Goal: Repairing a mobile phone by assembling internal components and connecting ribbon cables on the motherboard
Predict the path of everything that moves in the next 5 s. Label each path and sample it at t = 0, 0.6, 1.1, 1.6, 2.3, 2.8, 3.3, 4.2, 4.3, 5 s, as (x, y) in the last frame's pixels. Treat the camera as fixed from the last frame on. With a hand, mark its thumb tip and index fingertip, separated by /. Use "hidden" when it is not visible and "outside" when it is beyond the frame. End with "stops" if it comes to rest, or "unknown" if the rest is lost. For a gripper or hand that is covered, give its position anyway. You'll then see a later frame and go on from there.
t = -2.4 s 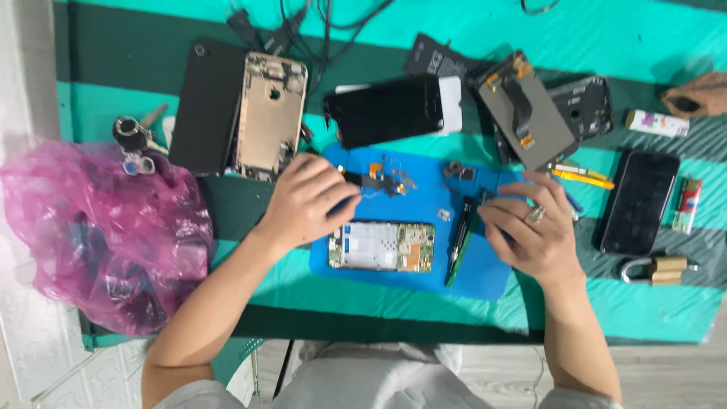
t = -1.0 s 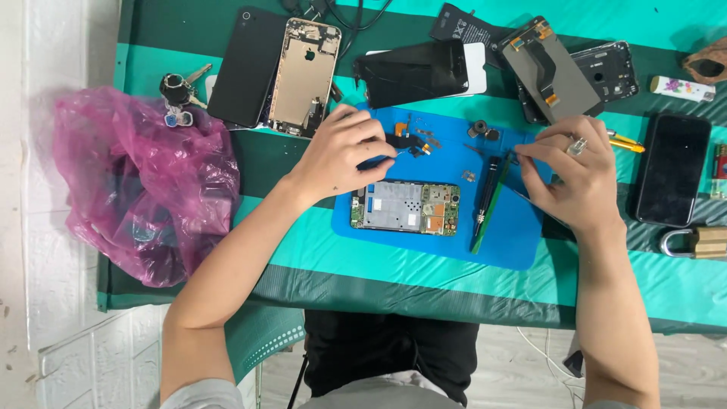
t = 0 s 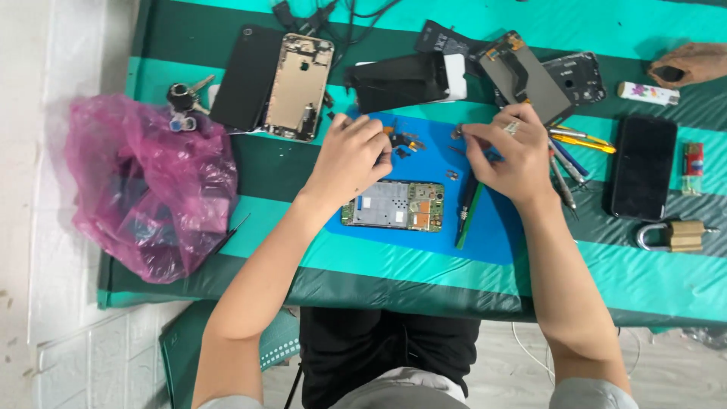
short thin white antenna cable: hidden hidden hidden hidden hidden hidden hidden (433, 165) (440, 159) (463, 137)
left hand: (386, 147)/(377, 156) (391, 148)/(386, 151) (390, 139)/(383, 143) (393, 147)/(381, 154) (393, 148)/(386, 147) (398, 146)/(394, 149) (405, 146)/(409, 150) (419, 154)/(424, 148) (430, 183)/(427, 166) (421, 223)/(424, 163)
right hand: (470, 129)/(464, 129) (471, 133)/(467, 129) (468, 135)/(466, 132) (475, 130)/(471, 132) (474, 133)/(469, 137) (498, 120)/(494, 120) (488, 128)/(483, 127) (427, 166)/(432, 159) (436, 159)/(441, 151) (462, 141)/(463, 133)

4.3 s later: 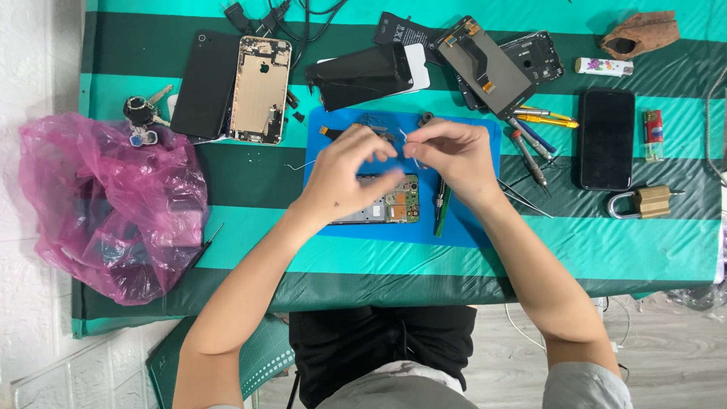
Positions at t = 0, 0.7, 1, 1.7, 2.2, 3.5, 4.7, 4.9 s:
opened phone chassis with green motherboard: (369, 199) (367, 192) (374, 180) (398, 182) (399, 185) (399, 191) (398, 181) (392, 176)
short thin white antenna cable: (409, 148) (429, 123) (427, 119) (405, 142) (395, 159) (397, 163) (395, 153) (397, 153)
left hand: (400, 172)/(396, 155) (397, 213)/(394, 153) (395, 171)/(383, 126) (394, 160)/(384, 140) (385, 161)/(388, 142) (387, 164)/(387, 146) (370, 151)/(376, 127) (368, 141)/(378, 120)
right hand: (406, 148)/(409, 139) (429, 128)/(429, 119) (434, 123)/(430, 117) (411, 144)/(414, 140) (402, 160)/(405, 155) (407, 162)/(405, 157) (407, 154)/(418, 131) (408, 152)/(424, 131)

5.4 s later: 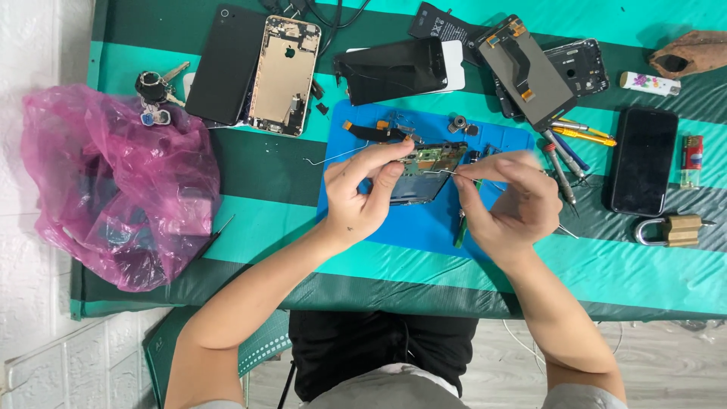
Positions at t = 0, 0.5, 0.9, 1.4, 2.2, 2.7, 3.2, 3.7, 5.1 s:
opened phone chassis with green motherboard: (423, 176) (432, 185) (431, 183) (430, 185) (429, 188) (430, 188) (428, 190) (430, 195) (421, 196)
short thin white antenna cable: (441, 172) (431, 181) (427, 181) (423, 184) (422, 189) (423, 189) (421, 191) (420, 197) (420, 190)
left hand: (400, 160)/(415, 142) (408, 184)/(420, 160) (408, 181)/(419, 157) (403, 178)/(416, 159) (403, 177)/(416, 164) (403, 177)/(416, 161) (403, 178)/(414, 167) (400, 185)/(412, 172) (406, 177)/(409, 165)
right hand: (456, 177)/(498, 165) (437, 187)/(471, 182) (437, 186)/(471, 172) (433, 191)/(466, 183) (429, 193)/(455, 199) (430, 192)/(455, 195) (428, 195)/(455, 201) (428, 199)/(452, 210) (428, 203)/(463, 212)

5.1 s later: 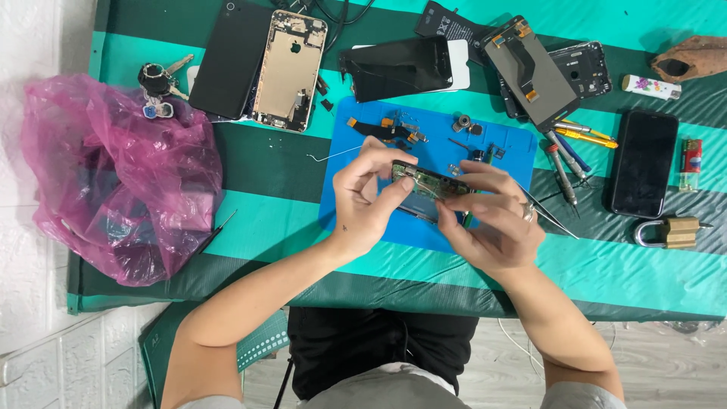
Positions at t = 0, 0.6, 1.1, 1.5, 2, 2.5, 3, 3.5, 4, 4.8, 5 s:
opened phone chassis with green motherboard: (427, 193) (424, 191) (421, 189) (425, 192) (416, 192) (411, 188) (411, 190) stops
short thin white antenna cable: (426, 187) (425, 190) (427, 184) (433, 185) (430, 177) (429, 173) (426, 173) (423, 178) (423, 182) (427, 178) (427, 177)
left hand: (412, 174)/(415, 162) (412, 178)/(412, 163) (409, 175)/(407, 159) (413, 181)/(412, 163) (409, 181)/(401, 163) (416, 173)/(404, 140) (409, 170)/(410, 144) (401, 171)/(409, 150) (403, 178)/(419, 158) stops
right hand: (434, 200)/(470, 209) (432, 201)/(468, 208) (439, 192)/(473, 197) (446, 194)/(485, 197) (447, 181)/(494, 153) (441, 182)/(482, 153) (440, 183)/(479, 157) (436, 188)/(469, 173) (437, 190)/(468, 188) (437, 187)/(467, 176) (440, 186)/(467, 169)

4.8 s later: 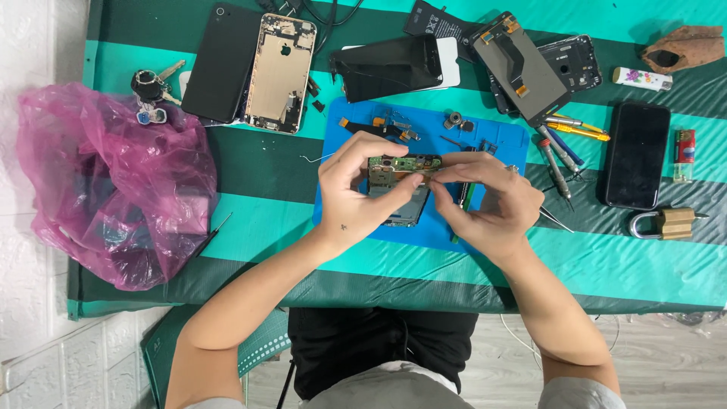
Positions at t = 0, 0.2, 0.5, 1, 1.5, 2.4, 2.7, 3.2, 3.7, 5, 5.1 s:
opened phone chassis with green motherboard: (400, 191) (398, 191) (397, 190) (399, 187) (397, 192) (394, 194) (395, 198) (408, 203) (408, 203) (405, 184) (403, 184)
left hand: (415, 170)/(407, 148) (415, 173)/(408, 152) (413, 167)/(408, 153) (416, 165)/(417, 151) (417, 173)/(418, 159) (420, 180)/(419, 177) (420, 184)/(419, 185) (419, 199)/(417, 209) (414, 196)/(416, 210) (401, 175)/(403, 155) (401, 174)/(401, 154)
right hand: (427, 183)/(455, 171) (431, 182)/(456, 165) (434, 180)/(455, 157) (438, 178)/(456, 150) (438, 179)/(455, 155) (431, 185)/(448, 160) (430, 188)/(448, 163) (429, 198)/(450, 175) (426, 197)/(449, 176) (442, 173)/(469, 161) (440, 174)/(468, 162)

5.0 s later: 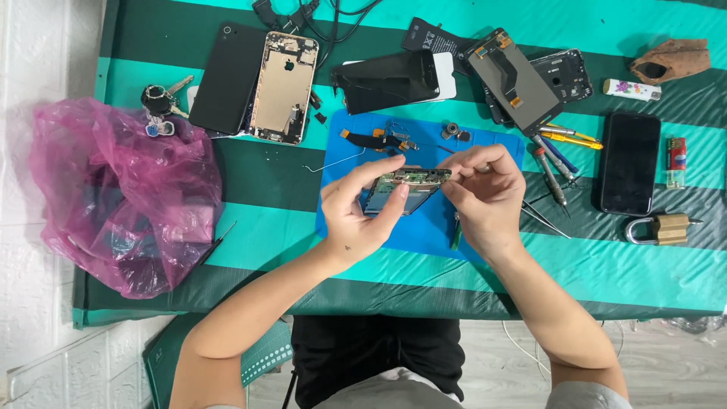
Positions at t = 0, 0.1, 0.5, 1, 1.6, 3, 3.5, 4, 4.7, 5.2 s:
left hand: (400, 182)/(402, 163) (400, 181)/(400, 162) (402, 181)/(397, 165) (412, 195)/(396, 183) (406, 180)/(394, 145) (405, 180)/(394, 127) (417, 175)/(390, 124) (412, 171)/(387, 121) (411, 171)/(388, 122) (408, 166)/(391, 123)
right hand: (440, 181)/(466, 168) (439, 182)/(464, 170) (427, 192)/(444, 173) (419, 197)/(425, 189) (425, 181)/(431, 169) (448, 175)/(450, 175) (443, 186)/(444, 179) (447, 190)/(437, 173) (448, 192)/(434, 174) (462, 165)/(458, 150)

